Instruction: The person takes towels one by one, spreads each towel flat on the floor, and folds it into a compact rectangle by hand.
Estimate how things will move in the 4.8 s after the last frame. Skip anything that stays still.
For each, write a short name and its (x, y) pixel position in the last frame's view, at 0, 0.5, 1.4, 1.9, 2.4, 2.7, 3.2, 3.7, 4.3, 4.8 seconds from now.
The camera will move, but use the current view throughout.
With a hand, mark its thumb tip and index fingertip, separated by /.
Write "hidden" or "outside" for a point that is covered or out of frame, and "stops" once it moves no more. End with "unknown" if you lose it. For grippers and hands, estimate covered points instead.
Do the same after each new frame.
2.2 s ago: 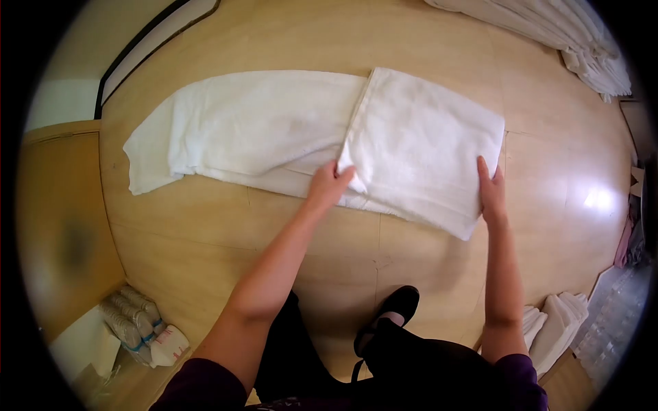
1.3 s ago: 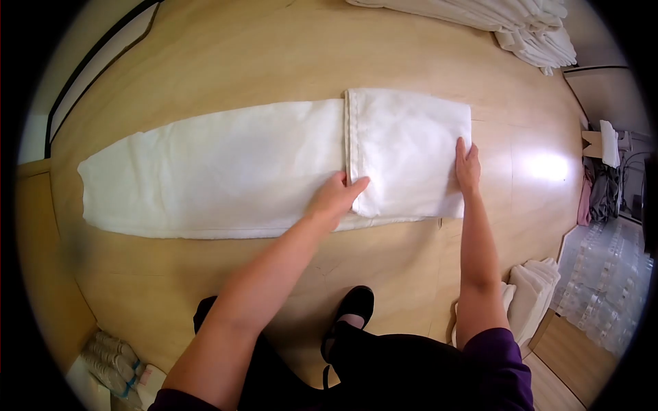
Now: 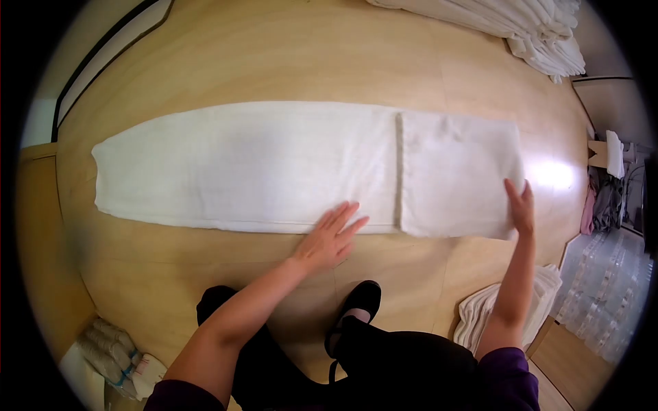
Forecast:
white towel: (319, 170) (294, 164) (346, 178) (417, 180) (417, 180) (386, 142) (351, 139) (353, 136) (311, 67) (295, 90)
left hand: (353, 239)/(363, 212) (301, 184)/(288, 162) (190, 198)/(187, 194) (381, 167)/(377, 133) (371, 188)/(372, 155) (285, 157)/(300, 144) (306, 163)/(307, 160) (274, 103)/(288, 101) (242, 112)/(255, 110) (270, 84)/(256, 48)
right hand: (509, 181)/(510, 178) (434, 179)/(454, 156) (303, 241)/(290, 217) (425, 186)/(413, 184) (393, 152)/(402, 125) (431, 120)/(436, 96) (462, 197)/(457, 198) (447, 227)/(443, 217) (365, 58)/(371, 66) (319, 29)/(316, 0)

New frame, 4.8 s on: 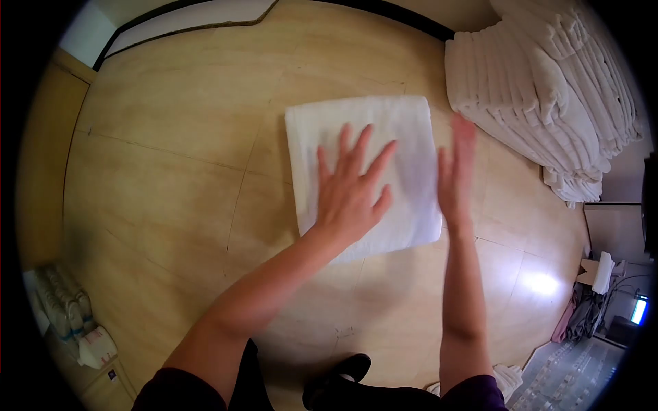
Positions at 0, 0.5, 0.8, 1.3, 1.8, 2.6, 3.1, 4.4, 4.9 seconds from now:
white towel: (365, 173) (354, 188) (365, 141) (294, 38) stops
white towel: hidden hidden hidden hidden hidden hidden hidden (354, 280) (338, 253)
left hand: (373, 186)/(379, 147) (282, 196)/(263, 165) (288, 194)/(264, 166) (294, 190)/(257, 159) (290, 192)/(249, 154) (285, 197)/(249, 153) (288, 193)/(259, 157) (172, 247)/(184, 235) (179, 210)/(173, 205)
right hand: (431, 152)/(442, 124) (411, 177)/(403, 170) (437, 77)/(401, 84) outside unknown

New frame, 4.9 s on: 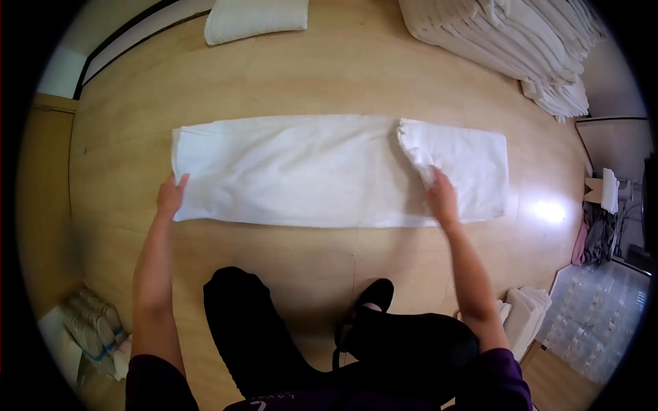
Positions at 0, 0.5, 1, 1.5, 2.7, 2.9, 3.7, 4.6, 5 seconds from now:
white towel: (334, 172) (346, 170) (341, 171) (320, 205) (294, 177) (329, 174) (350, 168) (343, 172) (328, 191)
left hand: (184, 174)/(178, 174) (193, 148)/(194, 120) (158, 155)/(158, 148) (155, 256)/(152, 256) (153, 258)/(158, 262) (143, 248)/(149, 246) (103, 235)/(101, 229) (98, 239)/(95, 233) (97, 254)/(92, 247)
right hand: (436, 188)/(440, 165) (471, 186)/(487, 173) (466, 155)/(465, 143) (482, 249)/(480, 243) (477, 275)/(477, 274) (470, 270)/(464, 266) (476, 260)/(487, 266) (512, 262)/(510, 265) (534, 280)/(530, 277)

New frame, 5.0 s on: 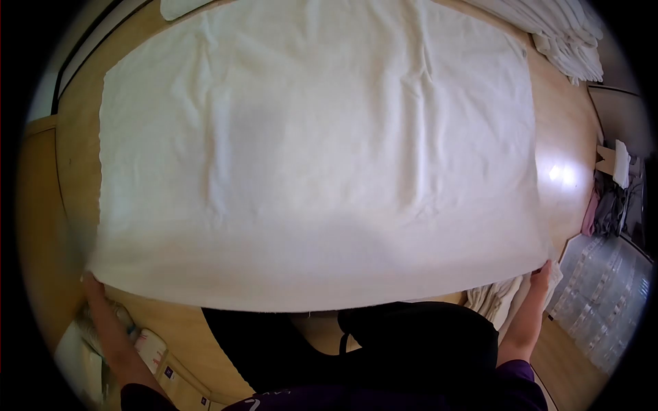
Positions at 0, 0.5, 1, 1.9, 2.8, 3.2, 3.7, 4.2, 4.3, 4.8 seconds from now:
white towel: (314, 159) (319, 93) (342, 102) (357, 93) (352, 147) (352, 134) (360, 124) (363, 128) (343, 130) (297, 120)
left hand: (92, 263)/(87, 257) (80, 178)/(80, 170) (138, 170)/(134, 151) (155, 95)/(155, 80) (200, 195)/(205, 178) (239, 143)/(232, 94) (237, 137)/(229, 89) (247, 124)/(239, 89) (288, 118)/(284, 96) (331, 125)/(332, 123)
right hand: (549, 254)/(544, 250) (564, 163)/(556, 155) (470, 135)/(475, 115) (513, 89)/(517, 77) (503, 193)/(501, 186) (491, 106)/(491, 104) (495, 111)/(504, 102) (505, 178)/(513, 182) (506, 178)/(504, 182) (428, 146)/(449, 111)

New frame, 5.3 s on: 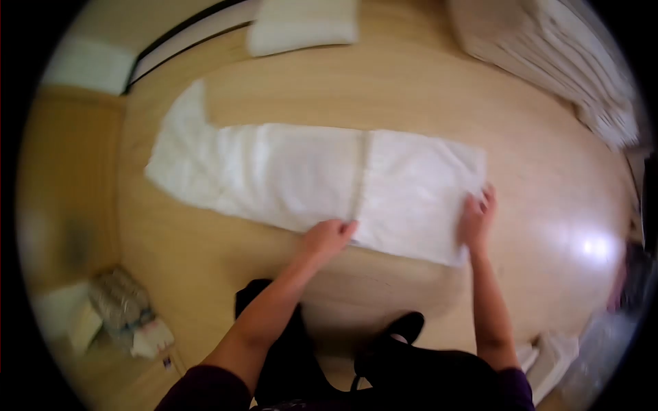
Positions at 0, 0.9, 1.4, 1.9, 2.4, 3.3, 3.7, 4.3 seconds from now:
white towel: (324, 183) (388, 190) (393, 174) (386, 179) (383, 181) (403, 177) (403, 176) (410, 182)
left hand: (354, 224)/(343, 234) (286, 133)/(283, 138) (264, 196)/(261, 200) (235, 204)/(235, 206) (251, 211)/(251, 214) (273, 151)/(264, 144) (280, 157)/(267, 140) (266, 115)/(263, 105)
right hand: (468, 199)/(477, 188) (470, 159)/(475, 147) (399, 244)/(396, 230) (410, 244)/(408, 240) (410, 249)/(405, 243) (476, 184)/(483, 175) (476, 196)/(483, 188) (465, 226)/(480, 203)

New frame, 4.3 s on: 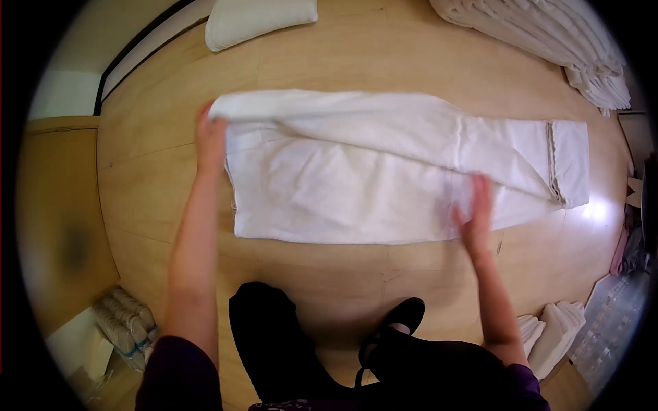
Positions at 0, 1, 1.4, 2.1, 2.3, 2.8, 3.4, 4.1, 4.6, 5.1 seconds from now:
white towel: (391, 164) (401, 179) (399, 182) (356, 171) (359, 169) (356, 168) (367, 175) (322, 179) (372, 179) (398, 191)
left hand: (224, 114)/(221, 104) (218, 151)/(216, 153) (227, 201)/(221, 207) (344, 138)/(350, 123) (414, 129)/(418, 106) (396, 183)/(401, 151) (365, 212)/(386, 187) (314, 166)/(304, 142) (231, 182)/(210, 176) (313, 204)/(323, 173)
right hand: (457, 207)/(471, 182) (469, 139)/(480, 118) (490, 178)/(499, 159) (480, 149)/(494, 131) (468, 133)/(478, 111) (422, 210)/(424, 186) (554, 198)/(567, 196) (456, 173)/(463, 162) (444, 182)/(453, 157) (415, 190)/(392, 185)

